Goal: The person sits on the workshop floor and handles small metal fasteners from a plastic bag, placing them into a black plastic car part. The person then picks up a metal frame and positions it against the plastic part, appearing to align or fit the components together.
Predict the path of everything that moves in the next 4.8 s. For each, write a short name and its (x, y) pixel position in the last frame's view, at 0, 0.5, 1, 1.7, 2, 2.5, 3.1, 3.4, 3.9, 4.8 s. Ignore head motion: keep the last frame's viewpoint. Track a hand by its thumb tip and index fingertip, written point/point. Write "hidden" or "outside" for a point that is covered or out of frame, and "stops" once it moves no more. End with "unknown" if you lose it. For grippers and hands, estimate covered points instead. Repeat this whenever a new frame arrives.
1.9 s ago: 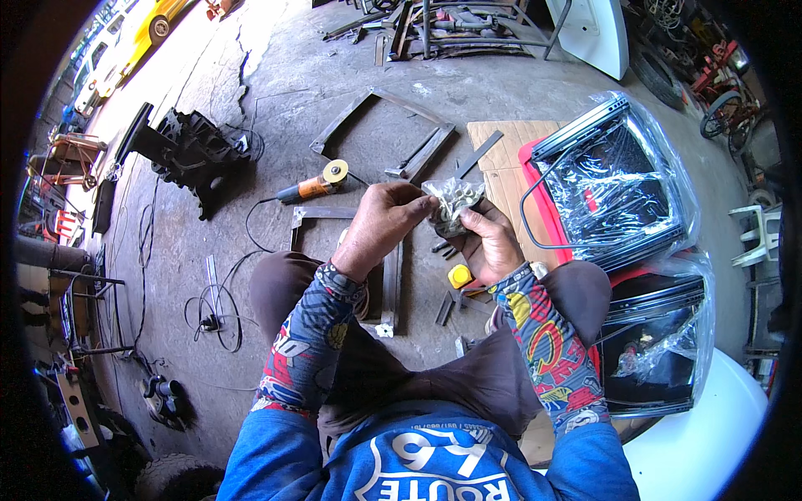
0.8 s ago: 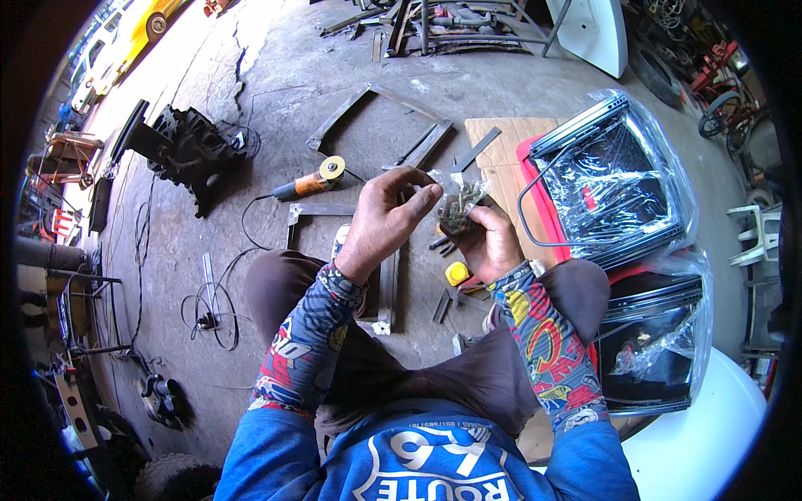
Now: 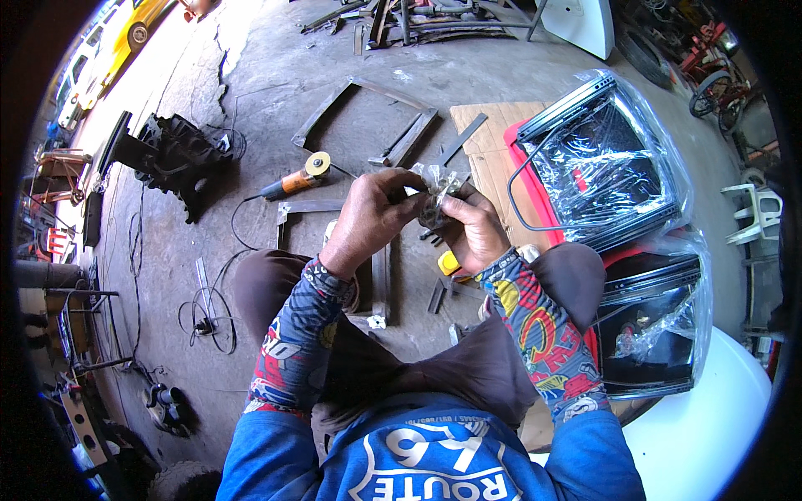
clear plastic bag of fasteners: (439, 195) (436, 194) (434, 179) (445, 165) (444, 162) stops
left hand: (423, 202)/(423, 187) (417, 191)/(417, 184) (357, 172)/(364, 167) (426, 195)/(429, 206) (432, 196)/(431, 192) (421, 187)/(421, 178) (417, 177)/(417, 176) stops
right hand: (446, 197)/(436, 182) (464, 182)/(435, 177) (462, 204)/(442, 168) (472, 203)/(448, 158) (474, 194)/(448, 156) (452, 188)/(442, 164) (450, 192)/(441, 167) (453, 193)/(438, 164) (455, 187)/(451, 167) (458, 187)/(459, 167)

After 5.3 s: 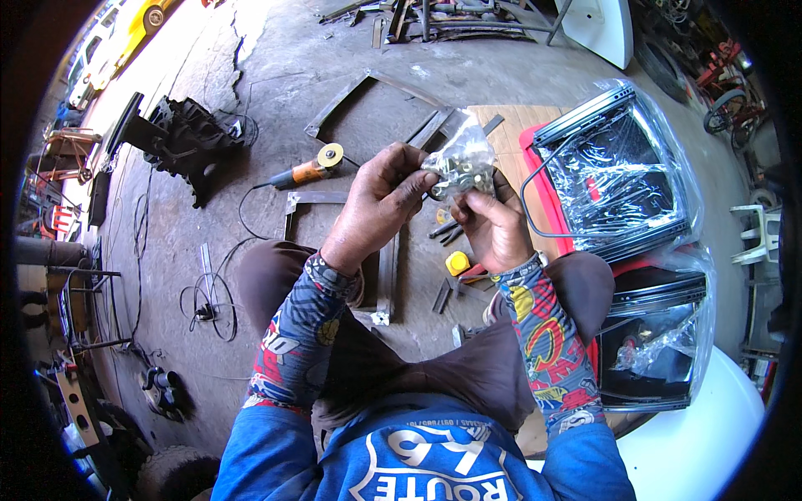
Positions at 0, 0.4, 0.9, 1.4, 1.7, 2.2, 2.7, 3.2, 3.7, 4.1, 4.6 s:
clear plastic bag of fasteners: (460, 160) (460, 175) (451, 214) (451, 207) (451, 203) (453, 220) (497, 222) (520, 223) (480, 260) (484, 246) (491, 241)
left hand: (436, 174)/(433, 170) (439, 203)/(427, 196) (447, 190)/(440, 174) (449, 190)/(437, 190) (448, 188)/(435, 189) (457, 213)/(440, 211) (379, 149)/(404, 155) (491, 102)/(496, 120) (431, 104)/(439, 98) (434, 123)/(442, 108) (426, 134)/(434, 128)
right hand: (472, 191)/(469, 166) (460, 189)/(453, 179) (459, 195)/(450, 196) (438, 217)/(437, 209) (433, 217)/(443, 213) (429, 233)/(439, 211) (490, 217)/(487, 210) (507, 228)/(507, 223) (470, 256)/(488, 256) (475, 248)/(480, 243) (486, 238)/(494, 236)

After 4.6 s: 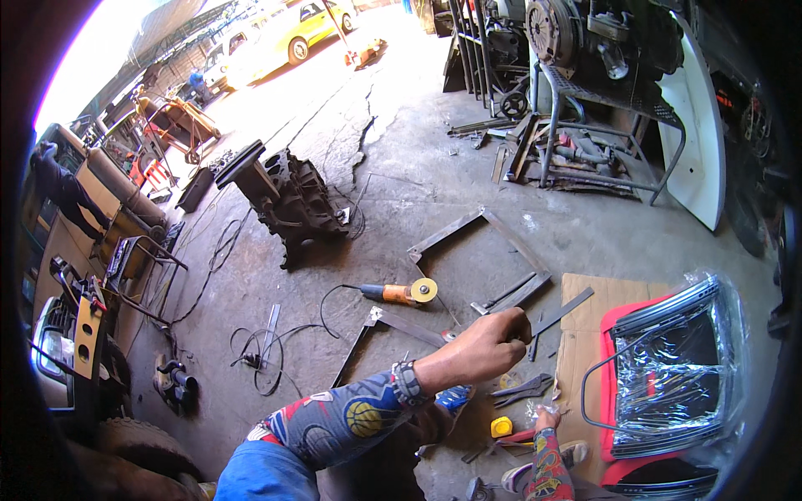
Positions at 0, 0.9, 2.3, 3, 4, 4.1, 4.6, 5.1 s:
clear plastic bag of fasteners: (541, 410) hidden (581, 389) (586, 387) (583, 392) (584, 391) (541, 386) (510, 408)
left hand: (515, 349)/(525, 341) (598, 419)/(591, 409) (588, 379)/(584, 374) (594, 369)/(586, 372) (558, 395)/(563, 390) (554, 394)/(560, 388) (572, 351)/(572, 350) (530, 341)/(540, 332)
right hand: (538, 406)/(546, 405) (615, 388)/(605, 383) (604, 373)/(587, 363) (595, 385)/(595, 372) (587, 384)/(586, 382) (589, 383)/(587, 380) (550, 379)/(548, 377) (513, 411)/(521, 405)

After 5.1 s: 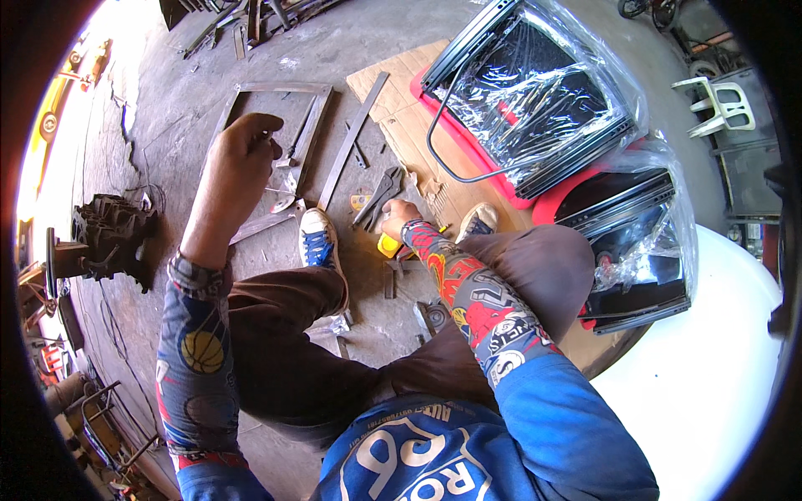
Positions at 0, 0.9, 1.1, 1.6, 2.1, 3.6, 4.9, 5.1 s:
short brass-colored bolt: hidden hidden (332, 295) (408, 135) hidden (492, 1) (380, 167) (375, 167)
brass-colored bolt: hidden (461, 221) (569, 262) (615, 137) hidden hidden (548, 117) (535, 99)
left hand: (269, 143)/(281, 127) (476, 223)/(477, 206) (340, 286)/(337, 273) (407, 137)/(406, 140) (423, 93)/(421, 96) outside (378, 171)/(373, 173) (379, 168)/(368, 172)
right hand: (382, 223)/(387, 212) (474, 186)/(459, 180) (591, 257)/(586, 268) (620, 103)/(609, 85) (603, 110)/(593, 101) (551, 92)/(539, 92) (561, 101)/(551, 97) (552, 85)/(538, 76)

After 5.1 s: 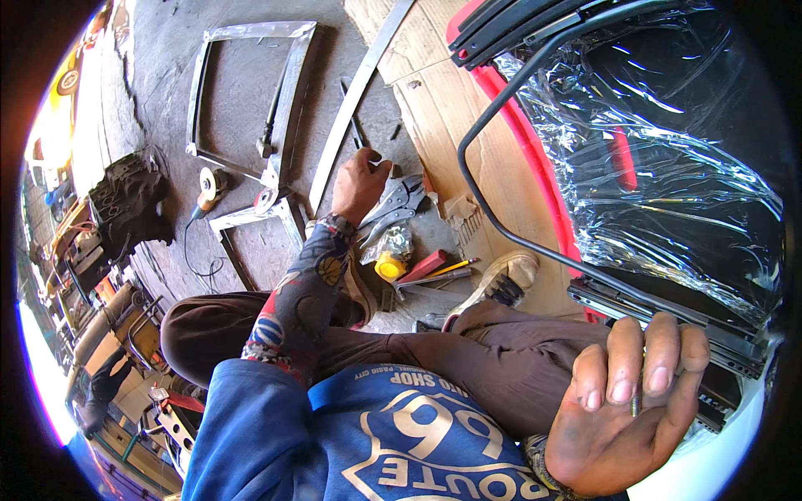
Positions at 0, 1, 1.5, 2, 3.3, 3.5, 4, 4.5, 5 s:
hammer: (272, 115) (272, 115) (272, 115) (272, 115) (272, 115) (272, 115) (272, 115) (269, 107) (254, 199)
short brass-colored bolt: (378, 164) (393, 171) stops
left hand: (388, 161)/(375, 159) (420, 412)/(433, 380) (441, 296)/(434, 263) (365, 281)/(364, 264) (196, 440)/(196, 430) (186, 409)/(188, 403) (195, 143)/(199, 133) (279, 134)/(275, 136) (284, 187)/(291, 167)
right hand: (710, 376)/(714, 350) (646, 423)/(626, 455) unknown

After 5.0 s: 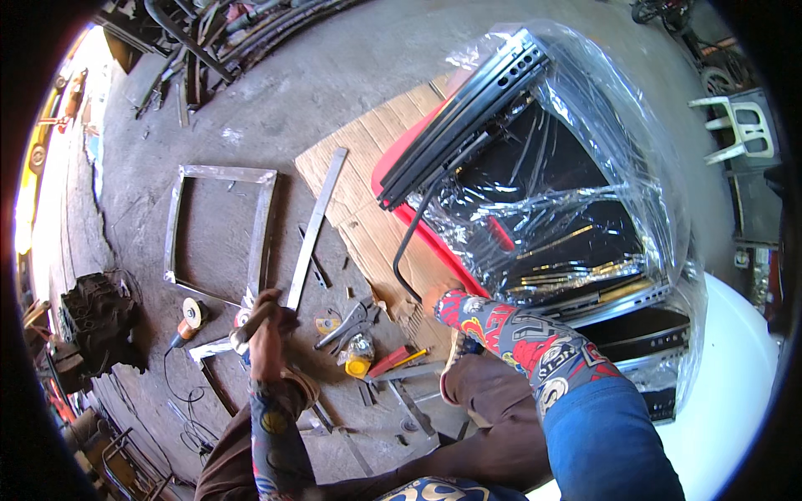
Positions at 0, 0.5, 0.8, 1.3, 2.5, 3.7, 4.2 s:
hammer: (259, 316) (364, 297) (375, 230) (548, 19) (464, 92) (367, 264) (367, 267)
left hand: (276, 309)/(277, 294) (368, 330)/(363, 290) (355, 285)/(347, 226) (518, 51)/(568, 10) (435, 145)/(422, 90) (366, 255)/(369, 258) (368, 261)/(364, 249)
right hand: (430, 308)/(433, 307) (427, 303)/(431, 300) (410, 294)/(413, 297) (415, 292)/(414, 293) stops

